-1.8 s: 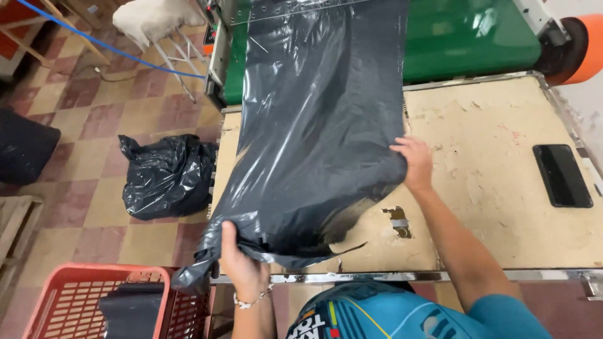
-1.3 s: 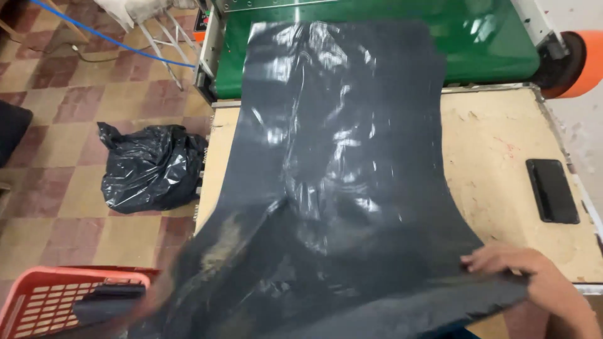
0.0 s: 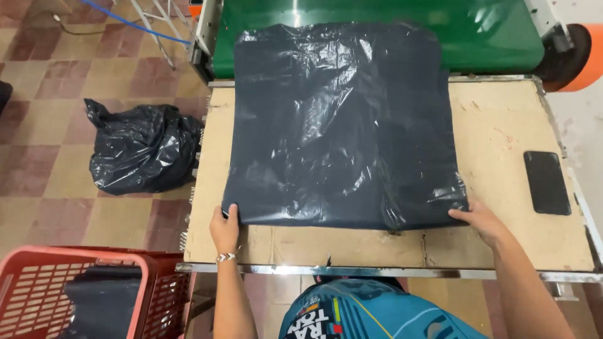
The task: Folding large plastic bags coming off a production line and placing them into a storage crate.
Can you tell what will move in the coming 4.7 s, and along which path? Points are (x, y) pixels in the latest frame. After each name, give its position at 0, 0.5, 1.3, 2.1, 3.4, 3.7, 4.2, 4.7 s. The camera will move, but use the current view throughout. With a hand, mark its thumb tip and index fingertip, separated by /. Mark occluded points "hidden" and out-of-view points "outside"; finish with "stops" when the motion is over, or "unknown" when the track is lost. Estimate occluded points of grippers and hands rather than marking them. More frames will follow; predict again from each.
large black plastic bag: (341, 127) (359, 159) (354, 164) (355, 153) (356, 189) (359, 194) (362, 173) (356, 186)
left hand: (231, 208)/(230, 218) (236, 241)/(236, 247) (329, 154)/(319, 135) (345, 127)/(344, 125) (303, 133)/(299, 114) (272, 126)/(268, 119) (238, 163)/(243, 159) (289, 235)/(288, 212)
right hand: (450, 210)/(452, 196) (468, 259)/(486, 253) (399, 150)/(414, 130) (428, 86)/(445, 76) (400, 148)/(405, 124) (430, 119)/(428, 116) (477, 159)/(473, 161) (409, 227)/(413, 207)

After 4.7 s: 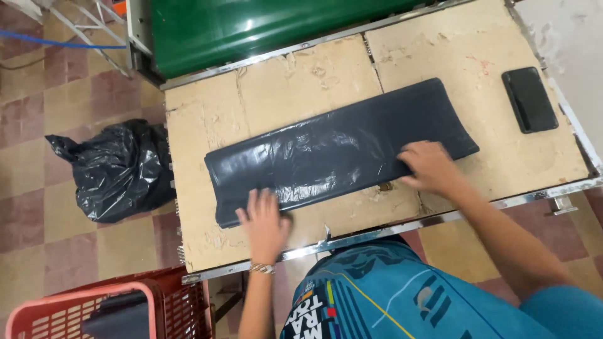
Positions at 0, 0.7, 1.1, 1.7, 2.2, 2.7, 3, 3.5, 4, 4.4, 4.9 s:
large black plastic bag: (339, 153) (340, 153) (340, 150) (345, 151) (366, 182) (392, 156) (394, 162) (392, 162) (411, 165) (296, 257) outside
left hand: (284, 218)/(276, 196) (306, 175)/(284, 157) (313, 151)/(295, 127) (283, 216)/(283, 207) (323, 152)/(333, 175) (326, 161)/(322, 169) (346, 156)/(328, 160) (375, 158)/(358, 135) (401, 144)/(391, 136) (263, 322)/(243, 300) outside
right hand: (401, 180)/(401, 159) (367, 148)/(378, 122) (348, 128)/(355, 100) (317, 209)/(310, 176) (355, 217)/(352, 219) (408, 200)/(386, 204) (413, 210)/(409, 221) (421, 165)/(435, 135) (451, 145)/(459, 125) (319, 160)/(293, 150) outside

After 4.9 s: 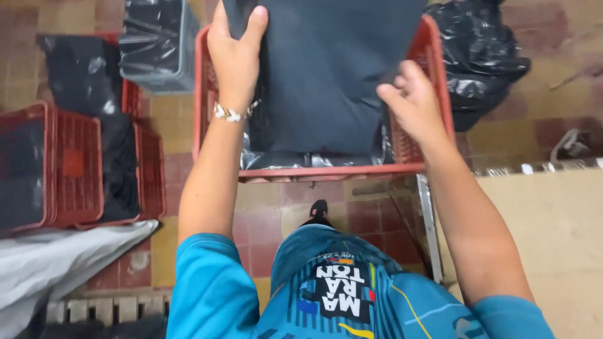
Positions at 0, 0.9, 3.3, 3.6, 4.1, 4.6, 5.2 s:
large black plastic bag: (320, 71) (266, 116) (341, 154) hidden hidden hidden hidden
left hand: (261, 12)/outside (289, 85)/(259, 72) outside outside (496, 337)/(509, 329) (528, 299)/(522, 295) (530, 303)/(521, 299)
right hand: (380, 89)/(390, 77) (276, 160)/(272, 158) outside outside outside outside outside

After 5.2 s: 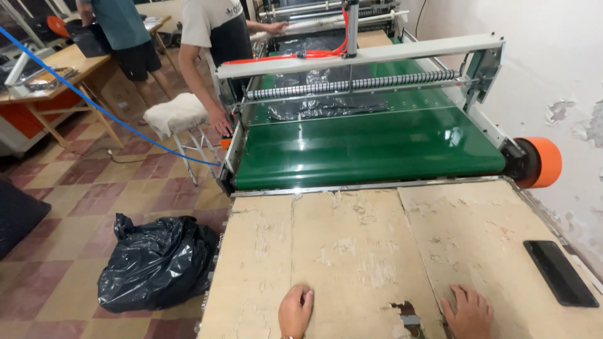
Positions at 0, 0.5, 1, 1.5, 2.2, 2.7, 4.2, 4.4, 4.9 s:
large black plastic bag: (325, 89) (325, 89) (325, 89) (338, 139) (401, 239) outside (341, 235) stops
left hand: (310, 292)/(308, 296) (326, 255)/(323, 258) (333, 199)/(334, 204) (314, 189)/(322, 189) (330, 327)/(332, 323) outside outside outside/(319, 324) (279, 310)/(265, 284)
right hand: (443, 298)/(452, 287) (442, 303)/(453, 289) (445, 309)/(455, 295) (445, 310)/(456, 296) (458, 299)/(477, 276) outside outside outside/(389, 318) (403, 299)/(415, 272)

